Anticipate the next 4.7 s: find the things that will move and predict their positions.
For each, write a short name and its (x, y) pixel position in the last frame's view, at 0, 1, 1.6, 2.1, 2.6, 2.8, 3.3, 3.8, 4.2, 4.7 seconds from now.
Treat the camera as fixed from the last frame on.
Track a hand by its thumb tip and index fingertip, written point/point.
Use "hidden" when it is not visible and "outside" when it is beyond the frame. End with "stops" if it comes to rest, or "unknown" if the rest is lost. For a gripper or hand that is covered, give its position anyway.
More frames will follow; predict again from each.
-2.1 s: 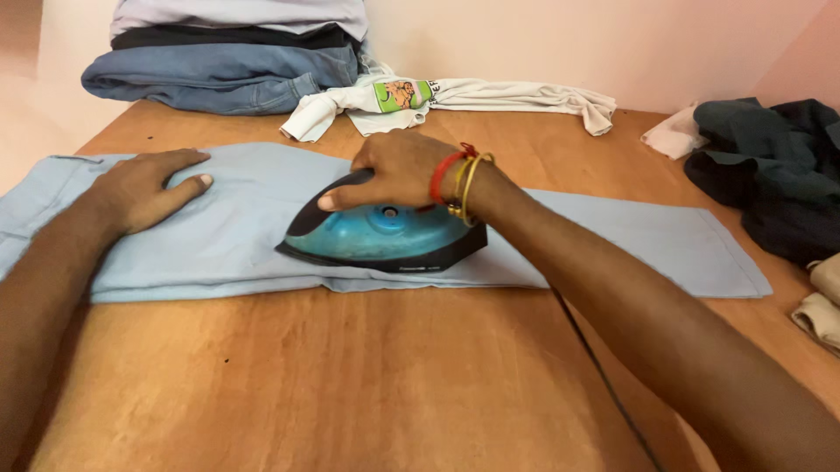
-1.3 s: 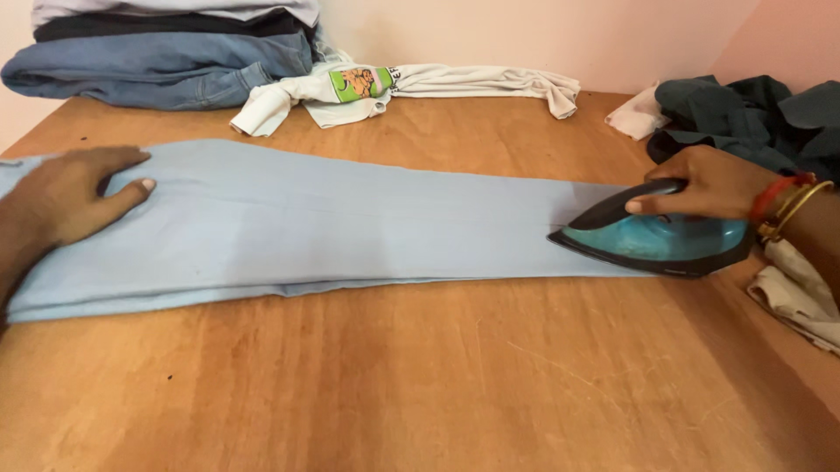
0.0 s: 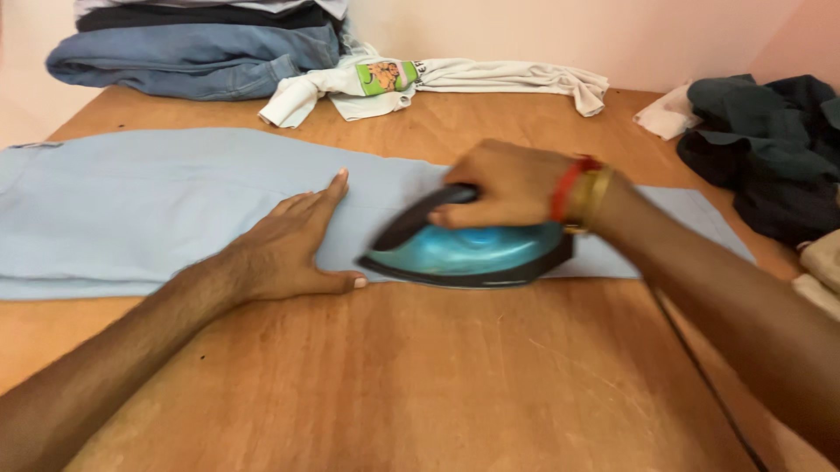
blue and black iron: (469, 245) (247, 242) (238, 252) (296, 246) (425, 216) (349, 186) (206, 138) (333, 165) (179, 138) (216, 153)
left hand: (357, 286)/(336, 174) (25, 246)/(69, 190) outside outside/(1, 219) (174, 198)/(179, 161) (183, 182)/(170, 147) (171, 201)/(109, 129) (88, 172)/(83, 145) (59, 151)/(62, 128) outside/(35, 115)
right hand: (440, 216)/(477, 211) (175, 216)/(236, 193) (147, 215)/(227, 200) (225, 198)/(303, 203) (377, 164)/(431, 182) (297, 138)/(356, 147) (131, 92)/(183, 81) (273, 124)/(318, 120) (91, 93)/(151, 77) (132, 119)/(207, 118)

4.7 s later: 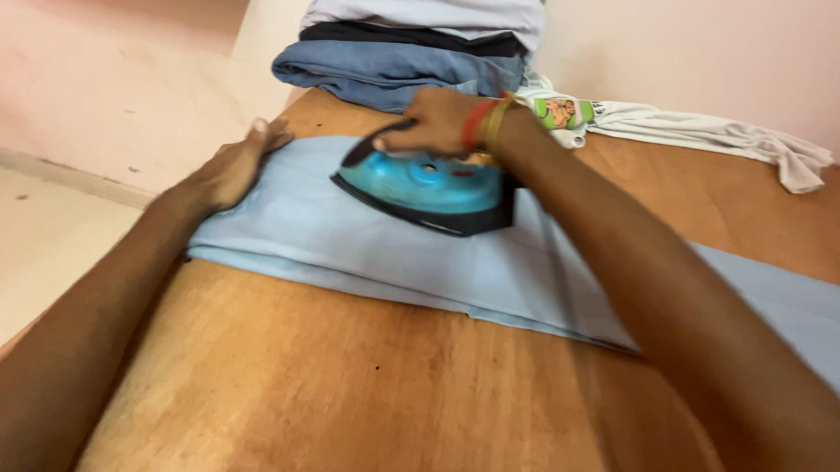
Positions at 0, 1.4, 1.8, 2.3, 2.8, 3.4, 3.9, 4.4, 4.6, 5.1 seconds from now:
blue and black iron: (429, 184) (331, 210) (429, 245) (348, 236) (306, 178) (289, 175) (273, 167) (288, 174) (257, 163) (440, 158)
left hand: (264, 119)/(285, 121) (235, 97)/(267, 92) (242, 103)/(266, 97) (211, 88)/(270, 102) (148, 86)/(222, 87) (228, 139)/(232, 160) (213, 176)/(212, 186) (218, 177)/(216, 188) stops
right hand: (377, 144)/(425, 148) (249, 178)/(306, 165) (374, 213)/(438, 222) (272, 201)/(346, 186) (236, 109)/(270, 107) (236, 102)/(248, 99) (221, 98)/(241, 90) (236, 109)/(242, 101) (204, 102)/(225, 94) (393, 139)/(439, 134)

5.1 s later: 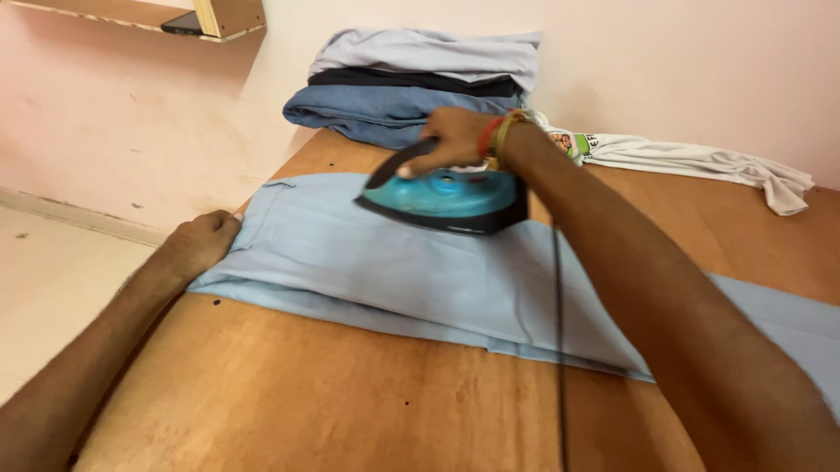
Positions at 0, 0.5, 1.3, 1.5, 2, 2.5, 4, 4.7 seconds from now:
blue and black iron: (446, 193) (322, 200) (346, 245) (442, 260) (492, 234) (544, 330) (600, 314) (642, 329)
left hand: (237, 216)/(234, 225) (230, 220)/(231, 222) (232, 215)/(231, 221) (235, 213)/(234, 221) (235, 213)/(234, 220) (235, 215)/(234, 222) (509, 255)/(504, 221) (539, 277)/(506, 233)
right hand: (403, 177)/(444, 170) (270, 187)/(296, 157) (297, 235)/(329, 220) (393, 247)/(431, 243) (465, 179)/(461, 155) (516, 255)/(505, 240) (576, 230)/(567, 223) (624, 241)/(630, 244)

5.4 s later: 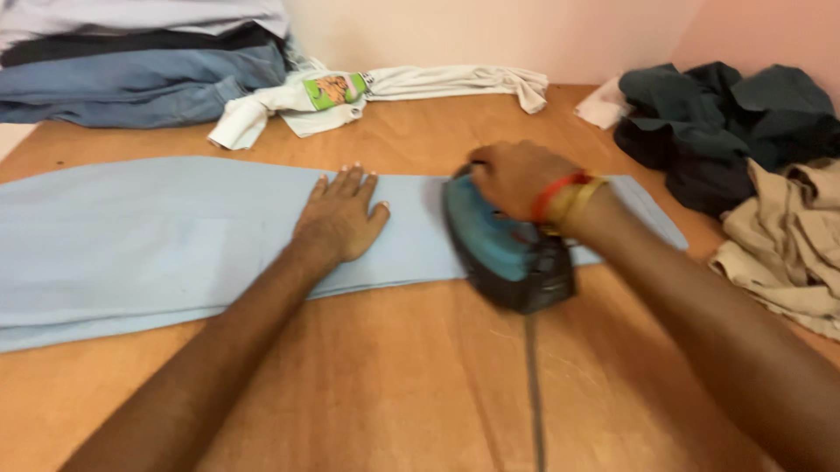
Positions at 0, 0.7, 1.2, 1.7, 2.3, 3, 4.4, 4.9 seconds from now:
blue and black iron: (505, 243) (763, 160) (779, 172) (788, 177) (788, 177) (788, 177) (611, 190) (489, 209)
light blue trousers: (262, 236) (262, 236) (262, 236) (264, 236) (269, 238) (234, 236) (256, 231) (256, 231)
left hand: (384, 207)/(370, 173) (382, 206)/(368, 172) (393, 218)/(392, 198) (392, 215)/(395, 202) (399, 163)/(417, 177) (189, 151)/(190, 117) (384, 223)/(379, 183) (397, 231)/(390, 190)
right hand: (482, 170)/(479, 163) (816, 162)/(819, 176) (769, 220)/(809, 210) (663, 234)/(673, 223) (434, 250)/(437, 241) (573, 201)/(584, 188) (593, 151)/(593, 104) (468, 147)/(460, 140)

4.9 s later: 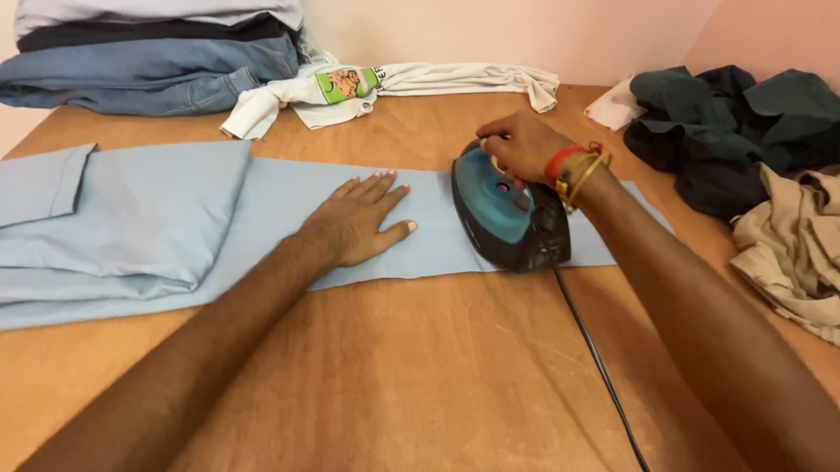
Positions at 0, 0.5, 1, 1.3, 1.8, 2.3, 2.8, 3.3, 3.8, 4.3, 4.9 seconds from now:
blue and black iron: (507, 210) (514, 215) (532, 217) (527, 203) (540, 201) (551, 216) (562, 229) (568, 222) (625, 222) (644, 222) (570, 238)
left hand: (411, 229)/(404, 188) (438, 193)/(436, 175) (469, 213)/(463, 177) stops
right hand: (485, 147)/(476, 139) (496, 149)/(488, 144) (510, 153)/(505, 152) (504, 135)/(502, 134) (513, 135)/(511, 134) (528, 152)/(522, 145) (534, 159)/(527, 151) (539, 153)/(535, 145) (604, 157)/(599, 151) (615, 160)/(603, 159) (541, 165)/(536, 159)

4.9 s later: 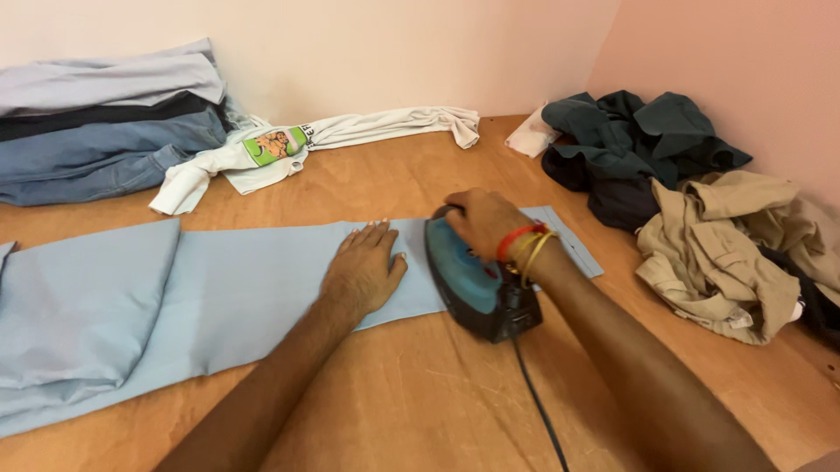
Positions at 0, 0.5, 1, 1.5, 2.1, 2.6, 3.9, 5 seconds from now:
blue and black iron: (478, 278) (550, 247) (518, 242) (488, 244) (501, 247) (482, 274) (484, 263) (516, 228)
left hand: (400, 257)/(390, 231) (395, 258)/(384, 232) (280, 268)/(267, 235) (280, 267)/(270, 232) (444, 264)/(424, 234) (424, 245)/(429, 235) (411, 316)/(405, 229) (415, 313)/(406, 227)
right hand: (452, 211)/(451, 204) (529, 191)/(530, 185) (493, 223)/(482, 214) (448, 226)/(455, 209) (466, 223)/(487, 218) (454, 255)/(482, 241) (448, 242)/(484, 233) (477, 207)/(511, 204)

